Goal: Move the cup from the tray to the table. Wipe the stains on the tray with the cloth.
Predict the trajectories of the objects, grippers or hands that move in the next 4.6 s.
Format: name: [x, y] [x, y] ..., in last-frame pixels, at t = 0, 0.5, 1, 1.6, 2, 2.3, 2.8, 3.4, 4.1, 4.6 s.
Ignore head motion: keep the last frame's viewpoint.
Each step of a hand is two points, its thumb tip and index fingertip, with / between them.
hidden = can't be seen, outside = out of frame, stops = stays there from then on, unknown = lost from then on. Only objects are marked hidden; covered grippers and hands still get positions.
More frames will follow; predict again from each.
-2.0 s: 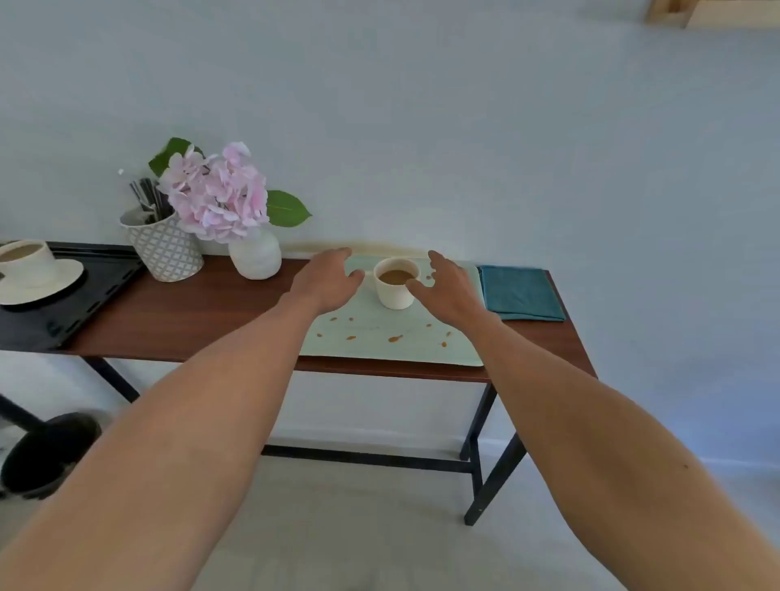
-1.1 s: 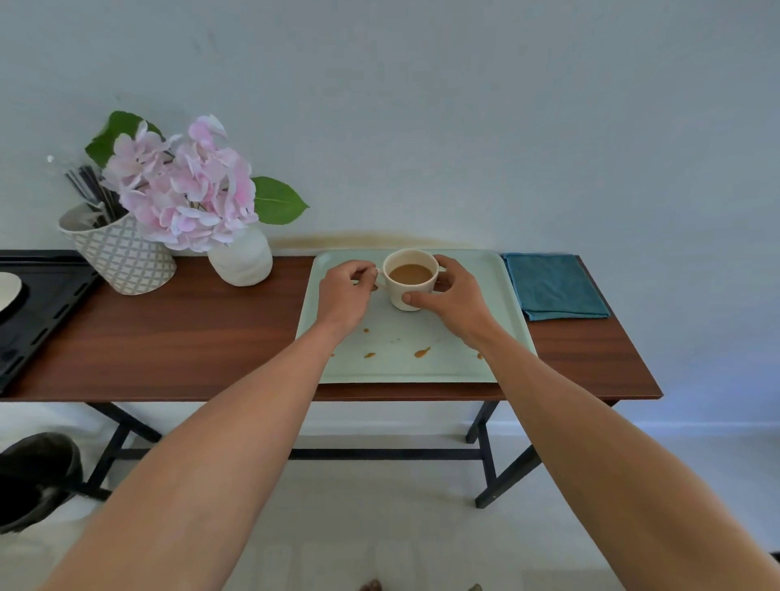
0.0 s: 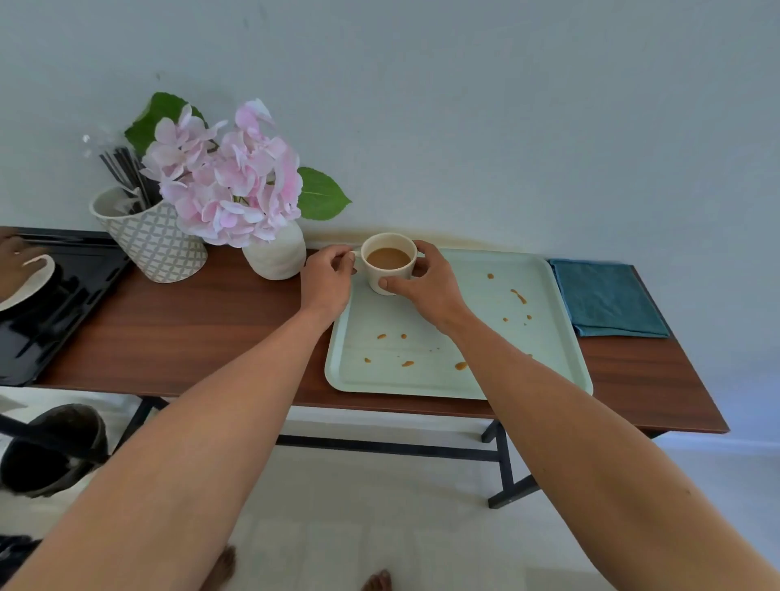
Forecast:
teal cloth: [607, 299] [607, 299] [607, 299] [610, 301] [629, 300] [643, 246] [520, 252] [502, 304] [490, 289] [475, 285]
left hand: [349, 255]/[354, 254] [431, 244]/[421, 211] [574, 276]/[554, 243] [591, 293]/[567, 286] [591, 283]/[586, 238] [600, 244]/[605, 241] [487, 226]/[489, 223] [469, 265]/[463, 284] [356, 314]/[348, 286] [340, 315]/[343, 280]
right hand: [380, 284]/[406, 247] [484, 262]/[499, 238] [622, 285]/[636, 261] [637, 289]/[627, 279] [648, 275]/[639, 264] [661, 223]/[652, 205] [554, 216]/[553, 214] [539, 276]/[545, 274] [483, 288]/[500, 272] [446, 286]/[464, 261]

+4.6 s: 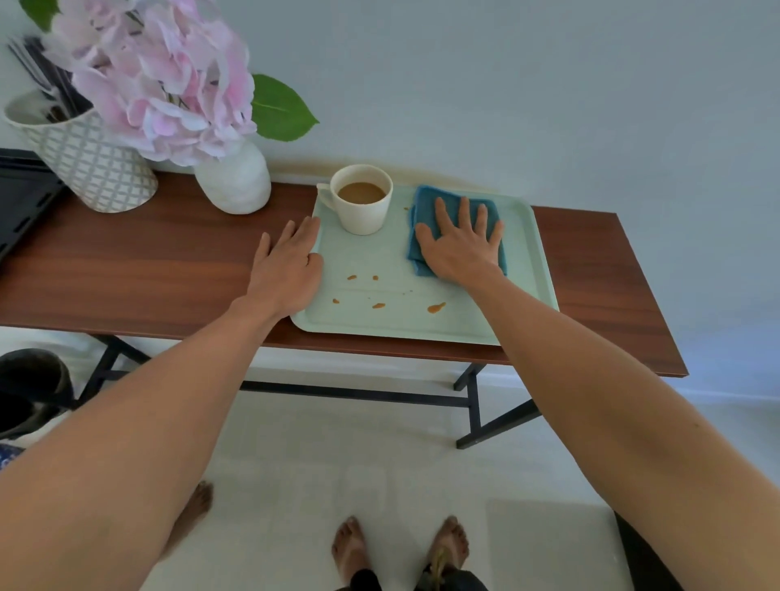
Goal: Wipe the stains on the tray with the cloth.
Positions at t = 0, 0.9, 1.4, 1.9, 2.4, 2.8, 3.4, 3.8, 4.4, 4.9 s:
teal cloth: [453, 227] [439, 233] [471, 247] [497, 269] [494, 283] [399, 282] [444, 278] [372, 306] [383, 280] [486, 252]
right hand: [423, 226]/[443, 201] [409, 231]/[410, 205] [440, 241]/[450, 214] [469, 262]/[475, 233] [467, 275]/[472, 245] [365, 284]/[360, 251] [422, 279]/[403, 252] [349, 315]/[316, 302] [355, 289]/[335, 262] [464, 243]/[467, 220]

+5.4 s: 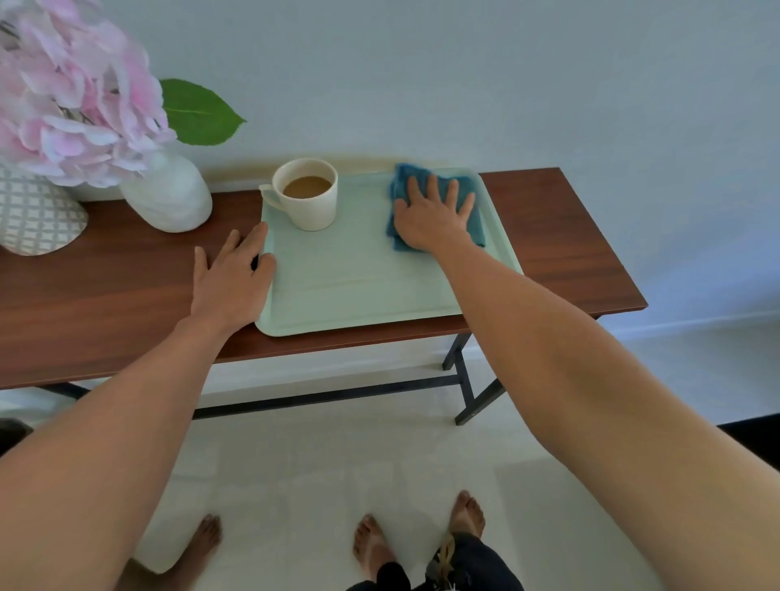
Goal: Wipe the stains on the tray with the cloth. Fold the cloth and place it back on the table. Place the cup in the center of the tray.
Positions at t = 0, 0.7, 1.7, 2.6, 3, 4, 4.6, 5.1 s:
teal cloth: [435, 208] [431, 270] [506, 253] [588, 191] [556, 200] [549, 201] stops
left hand: [263, 254]/[259, 223] [260, 254]/[259, 223] [503, 180]/[478, 203] [527, 173]/[547, 156] [511, 186]/[512, 165] [454, 178]/[426, 148] [269, 198]/[248, 168] [262, 196]/[264, 188]
right hand: [403, 201]/[415, 179] [406, 267]/[403, 253] [504, 202]/[457, 224] [609, 171]/[601, 165] [579, 183]/[577, 187] [534, 179]/[530, 156] [357, 205]/[366, 161] [298, 218]/[319, 179]

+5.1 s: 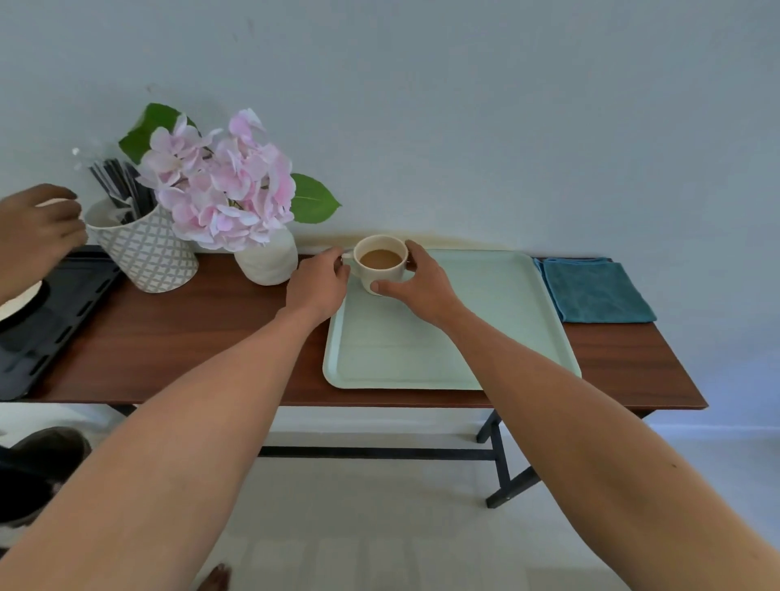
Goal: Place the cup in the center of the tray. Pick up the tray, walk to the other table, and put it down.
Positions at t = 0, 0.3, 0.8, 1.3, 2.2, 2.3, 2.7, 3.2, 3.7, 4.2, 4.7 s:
white coffee cup: [380, 263] [381, 264] [428, 272] [450, 293] [448, 293] [448, 293] [448, 293] [447, 292] [495, 273] [711, 343] outside
pale green tray: [445, 319] [445, 319] [445, 319] [445, 319] [445, 319] [445, 319] [444, 321] [442, 321] [483, 304] [673, 370] outside
left hand: [343, 264]/[345, 257] [339, 260]/[346, 257] [385, 267]/[391, 264] [407, 290]/[413, 286] [354, 312]/[342, 290] [352, 319]/[339, 301] [352, 318]/[335, 298] [349, 317]/[331, 298] [383, 289]/[362, 258] [564, 317]/[546, 278] outside
right hand: [372, 286]/[393, 254] [373, 281]/[397, 247] [421, 288]/[445, 255] [447, 314]/[470, 275] [533, 313]/[550, 289] [539, 320]/[556, 302] [536, 320]/[554, 301] [530, 319]/[555, 297] [587, 315]/[608, 300] outside outside

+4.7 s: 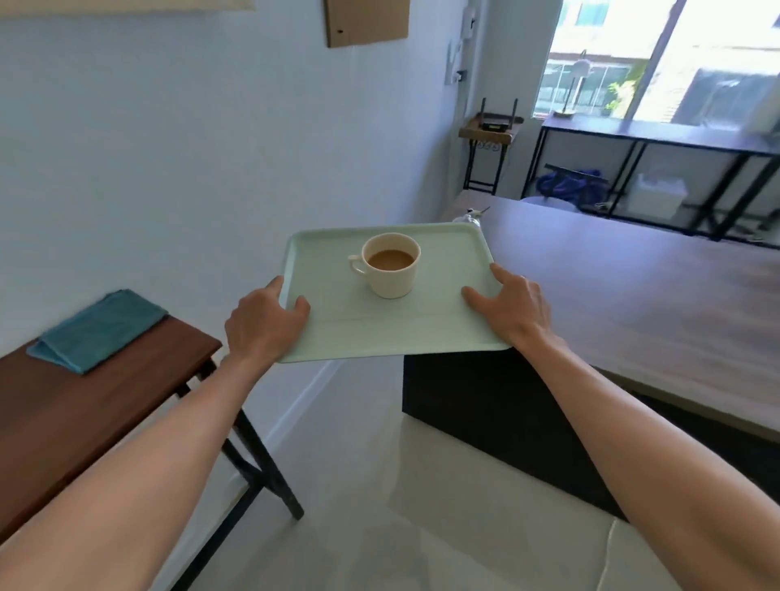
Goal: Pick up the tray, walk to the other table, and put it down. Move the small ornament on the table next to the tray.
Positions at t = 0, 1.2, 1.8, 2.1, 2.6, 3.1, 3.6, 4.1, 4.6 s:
white coffee cup: [391, 264] [566, 256] [563, 250] stops
pale green tray: [391, 292] [555, 275] [554, 269] stops
small bird figurine: [474, 214] [474, 214] [474, 214] [474, 214] [474, 214] [474, 214] [474, 214] [479, 214] [509, 206]
left hand: [303, 297]/[286, 282] [497, 258]/[489, 245] [502, 254]/[490, 242] [503, 251]/[492, 240] [504, 250]/[493, 239] [503, 229]/[491, 223] [480, 218]/[461, 200] [483, 237]/[462, 213] [489, 219]/[468, 197]
right hand: [468, 285]/[488, 267] [616, 289]/[649, 285] [609, 281]/[637, 279] [610, 278]/[637, 275] [610, 277]/[636, 275] [599, 225]/[613, 219] [503, 202]/[509, 188] [480, 215]/[481, 214] [510, 206]/[514, 208]

